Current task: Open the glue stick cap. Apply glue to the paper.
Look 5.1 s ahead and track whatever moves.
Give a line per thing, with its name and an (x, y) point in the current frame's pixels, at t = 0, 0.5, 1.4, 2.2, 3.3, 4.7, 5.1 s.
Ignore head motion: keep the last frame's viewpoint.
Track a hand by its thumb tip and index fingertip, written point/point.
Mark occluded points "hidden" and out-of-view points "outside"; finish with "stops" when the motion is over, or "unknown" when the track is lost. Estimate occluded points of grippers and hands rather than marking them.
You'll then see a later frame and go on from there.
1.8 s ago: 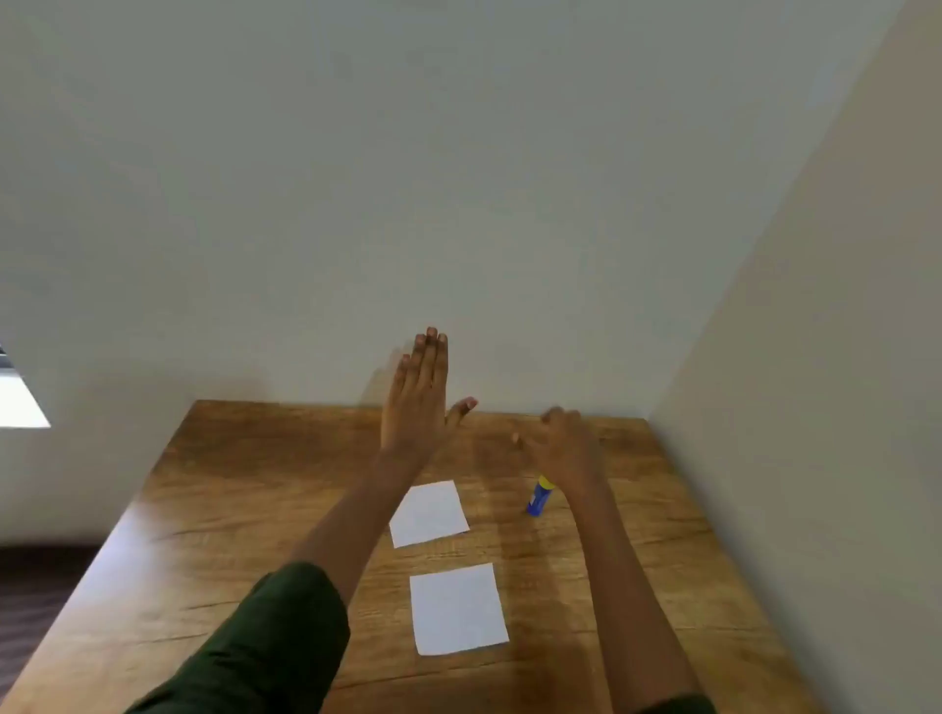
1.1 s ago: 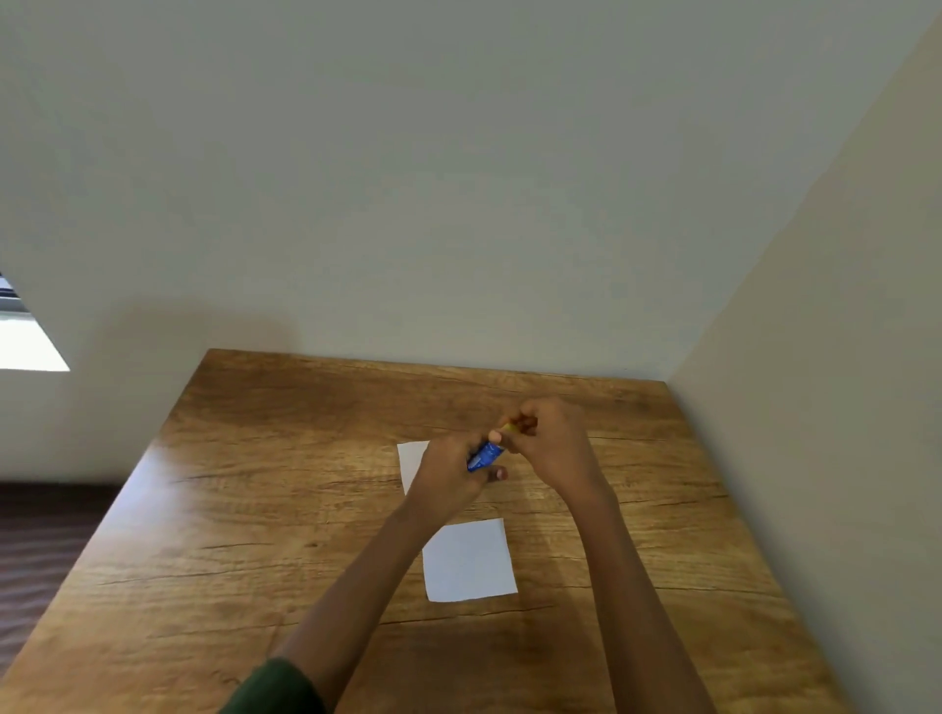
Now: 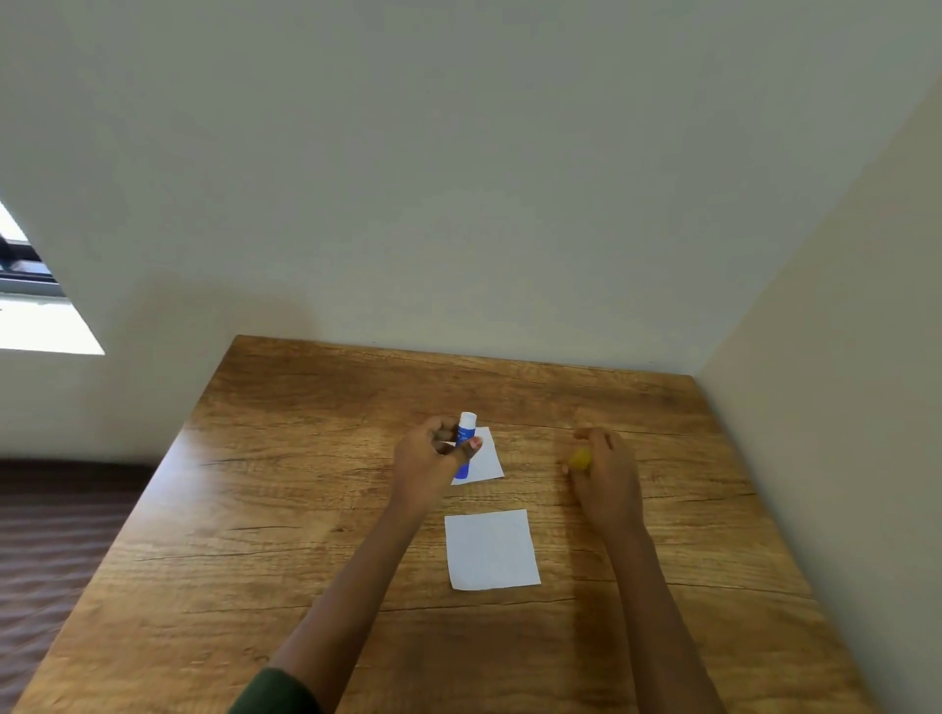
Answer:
blue glue stick: (465, 443) (458, 433) (475, 416) (482, 417) (485, 418) (485, 424) (488, 426)
left hand: (477, 436)/(464, 426) (468, 419)/(455, 423) (484, 407)/(476, 402) (493, 414)/(483, 404) (496, 417)/(488, 409) (498, 425)/(491, 415) (496, 427)/(489, 418)
right hand: (574, 465)/(578, 438) (462, 459)/(477, 439) (504, 421)/(477, 446) (488, 443)/(499, 430) (505, 430)/(484, 453) (503, 441)/(491, 452) (493, 446)/(495, 445)

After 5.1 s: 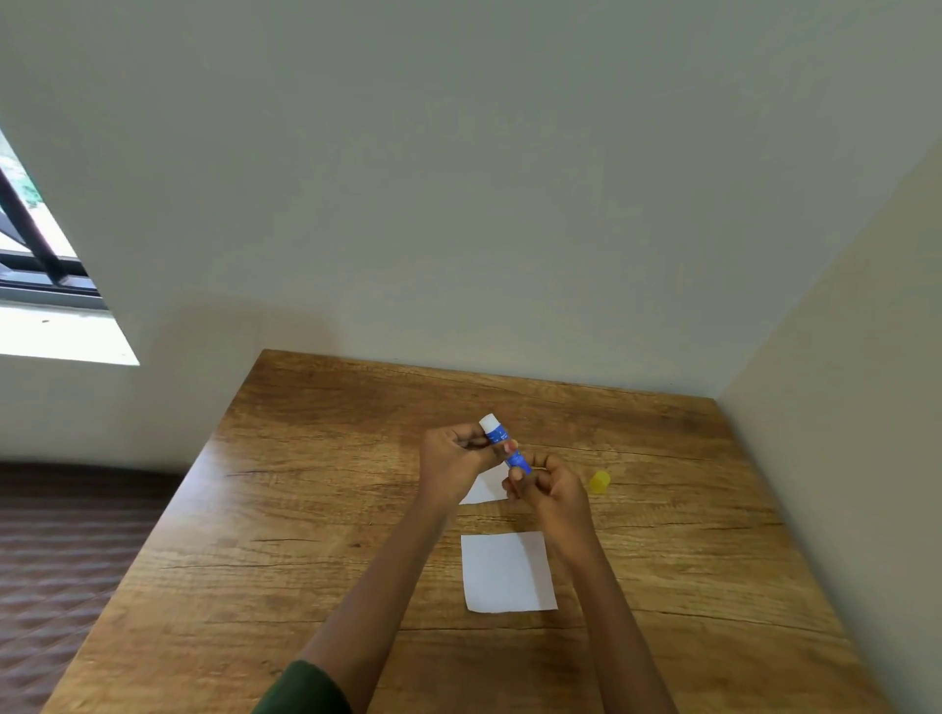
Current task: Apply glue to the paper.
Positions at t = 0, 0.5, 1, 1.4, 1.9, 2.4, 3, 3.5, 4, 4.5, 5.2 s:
blue glue stick: (506, 445) (509, 445) (511, 442) (513, 444) (510, 444) (542, 456) (496, 448) (479, 451) (479, 452) (494, 450) (523, 444)
left hand: (514, 447)/(507, 437) (518, 445)/(510, 434) (518, 442)/(510, 431) (519, 445)/(511, 433) (520, 450)/(511, 435) (487, 456)/(476, 426) (469, 483)/(446, 431) (471, 480)/(443, 430) (470, 482)/(441, 435) (468, 483)/(445, 438) (470, 484)/(467, 444)
right hand: (511, 466)/(514, 464) (512, 461)/(513, 463) (517, 460)/(514, 461) (518, 460)/(518, 458) (517, 463)/(509, 462) (541, 462)/(545, 448) (491, 449)/(494, 446) (473, 448)/(482, 463) (474, 453)/(485, 464) (486, 450)/(498, 461) (515, 444)/(526, 453)

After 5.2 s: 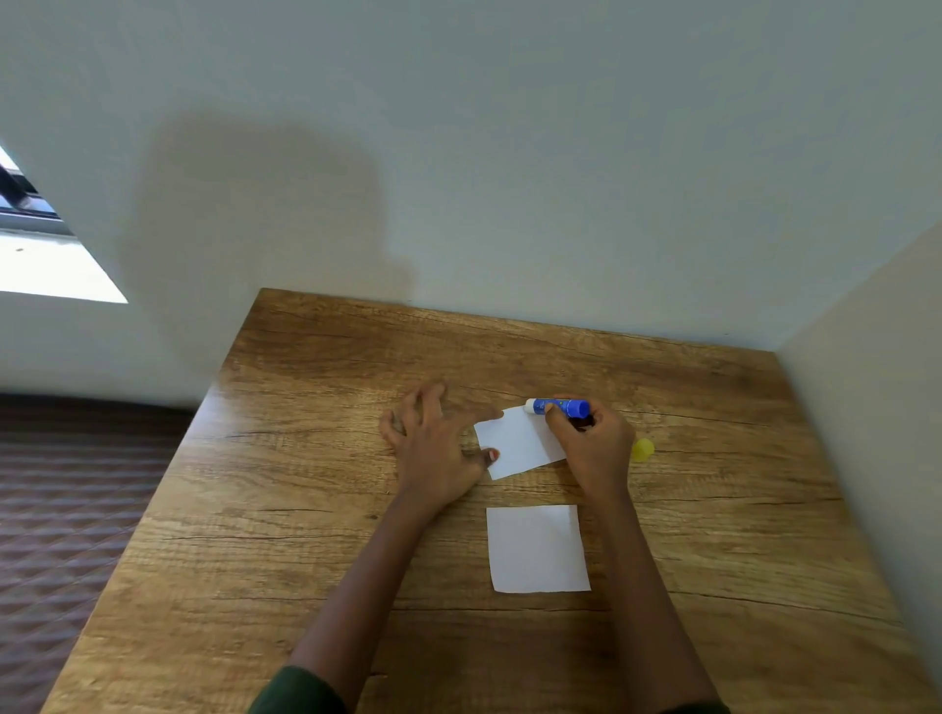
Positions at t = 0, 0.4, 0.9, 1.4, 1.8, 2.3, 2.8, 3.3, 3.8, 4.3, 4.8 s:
blue glue stick: (558, 408) (568, 404) (583, 400) (574, 405) (572, 407) (576, 397) (563, 394) (573, 410) (587, 434) (597, 444) (602, 444)
left hand: (496, 450)/(494, 406) (496, 448)/(496, 412) (497, 449)/(498, 412) (503, 440)/(515, 421) (510, 423)/(506, 410) (536, 431)/(524, 408) (537, 431)/(522, 409) (537, 432)/(522, 410) (537, 432)/(523, 409) (537, 434)/(524, 409) (537, 434)/(523, 397)
right hand: (549, 407)/(561, 418) (557, 404)/(572, 414) (578, 395)/(586, 397) (570, 400)/(575, 406) (568, 402)/(574, 405) (568, 395)/(576, 397) (551, 394)/(566, 405) (561, 412)/(572, 419) (576, 436)/(588, 440) (588, 446)/(598, 452) (596, 441)/(602, 447)

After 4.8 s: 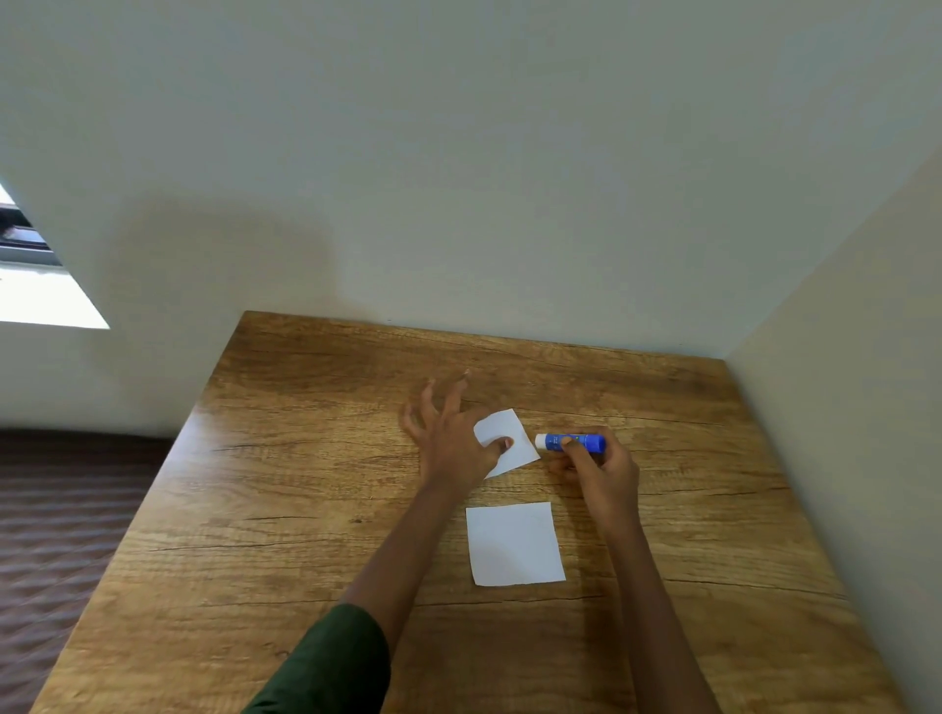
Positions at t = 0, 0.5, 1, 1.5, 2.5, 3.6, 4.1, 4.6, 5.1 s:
blue glue stick: (571, 443) (573, 442) (552, 448) (502, 463) (538, 454) (569, 444) (575, 442) (558, 440) (549, 442)
white paper square: (503, 442) (504, 438) (490, 442) (489, 441) (489, 441) (491, 443) (493, 441) (491, 428) (491, 426)
left hand: (512, 438)/(498, 404) (511, 429)/(507, 432) (478, 452)/(500, 428) (479, 455)/(497, 427) (478, 453)/(496, 427) (488, 458)/(495, 426) (488, 433)/(500, 418) (496, 437)/(482, 409) (488, 431)/(477, 407)
right hand: (565, 441)/(571, 445) (569, 439)/(578, 442) (546, 446)/(551, 444) (492, 470)/(494, 455) (528, 458)/(540, 454) (562, 442)/(573, 451) (569, 441)/(578, 446) (553, 438)/(564, 444) (546, 437)/(555, 439)

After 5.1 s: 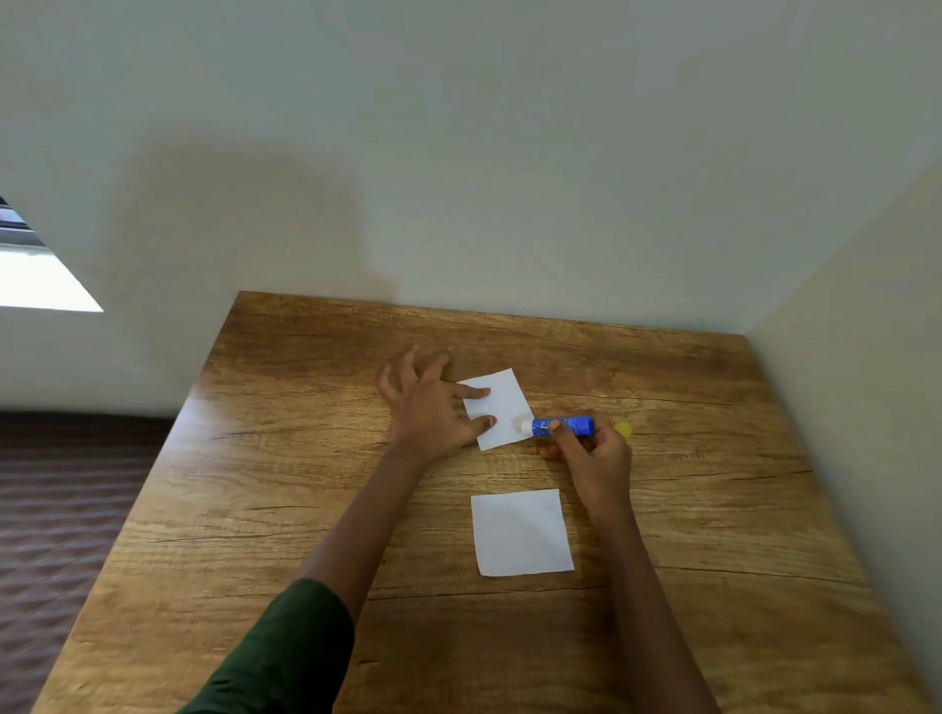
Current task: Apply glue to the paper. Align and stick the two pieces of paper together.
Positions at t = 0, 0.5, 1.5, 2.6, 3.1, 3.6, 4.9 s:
blue glue stick: (558, 427) (523, 434) (537, 432) (568, 423) (569, 424) (581, 421) (604, 392)
white paper square: (497, 409) (497, 407) (497, 407) (497, 407) (497, 407) (498, 411) (485, 437)
left hand: (494, 416)/(482, 389) (496, 418)/(481, 387) (495, 416)/(481, 388) (495, 416)/(481, 388) (495, 417)/(481, 388) (487, 414)/(489, 389) (458, 409)/(499, 412)
right hand: (555, 422)/(564, 424) (513, 437)/(521, 436) (524, 434)/(537, 432) (559, 422)/(572, 432) (561, 422)/(575, 434) (569, 420)/(588, 435) (597, 411)/(608, 381)

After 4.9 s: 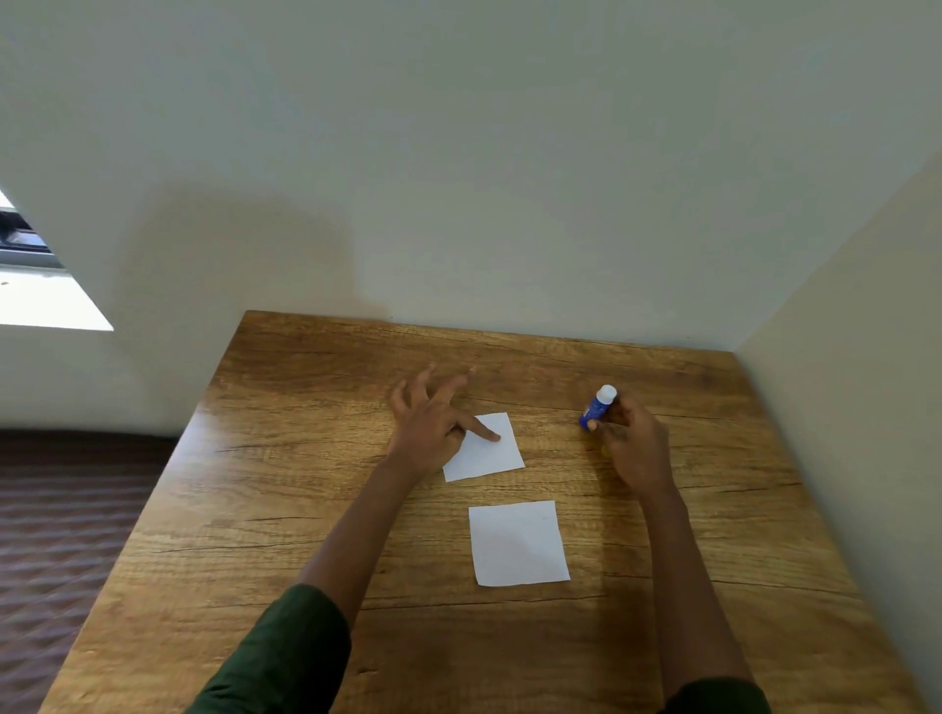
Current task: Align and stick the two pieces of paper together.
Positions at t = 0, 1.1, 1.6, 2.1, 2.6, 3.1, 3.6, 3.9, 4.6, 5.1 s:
white paper square: (483, 446) (467, 474) (467, 474) (467, 474) (467, 474) (467, 474) (467, 474) (467, 474) (467, 474) hidden
white paper square: (518, 543) (501, 475) (491, 438) (480, 440) stops
left hand: (457, 423)/(497, 426) (485, 449)/(485, 422) (437, 411)/(444, 411) (425, 437)/(436, 422) (426, 437)/(435, 423) (427, 435)/(437, 424) (441, 441)/(441, 417) (448, 443)/(442, 416) (457, 467)/(441, 412) (459, 472)/(443, 411)
right hand: (591, 425)/(602, 396) (532, 446)/(540, 440) (516, 430)/(523, 423) (504, 433)/(513, 430) (505, 432)/(514, 430) (503, 432)/(514, 430) stops

